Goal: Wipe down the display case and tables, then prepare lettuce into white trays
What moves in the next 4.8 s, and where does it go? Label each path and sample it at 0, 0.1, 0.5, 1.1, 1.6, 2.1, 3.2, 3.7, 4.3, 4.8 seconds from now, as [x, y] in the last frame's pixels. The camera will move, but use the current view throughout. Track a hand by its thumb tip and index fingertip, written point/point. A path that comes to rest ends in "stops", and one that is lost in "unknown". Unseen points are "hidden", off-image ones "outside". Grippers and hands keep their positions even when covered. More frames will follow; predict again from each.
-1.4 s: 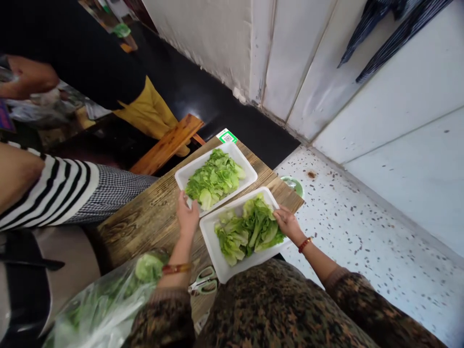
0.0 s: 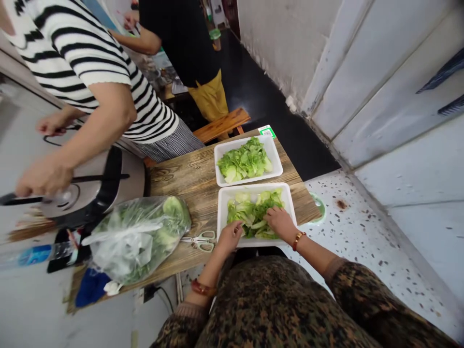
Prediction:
bunch of green lettuce leaves: [256, 217] [256, 218] [260, 211] [259, 201] [267, 207] [256, 197] [255, 210] [257, 210] [262, 210] [260, 199]
left hand: [241, 229]/[244, 223] [240, 228]/[243, 223] [249, 211]/[249, 199] [248, 203]/[248, 207] [261, 223]/[264, 213] [261, 207]/[259, 203] [245, 213]/[238, 214] [255, 215]/[250, 216] [264, 207]/[256, 207] [260, 202]/[253, 205]
right hand: [268, 221]/[265, 222] [271, 221]/[268, 221] [272, 207]/[266, 206] [283, 198]/[275, 202] [267, 206]/[269, 209] [263, 203]/[263, 204] [280, 201]/[275, 201] [275, 207]/[271, 204] [279, 197]/[274, 190] [275, 206]/[274, 209]

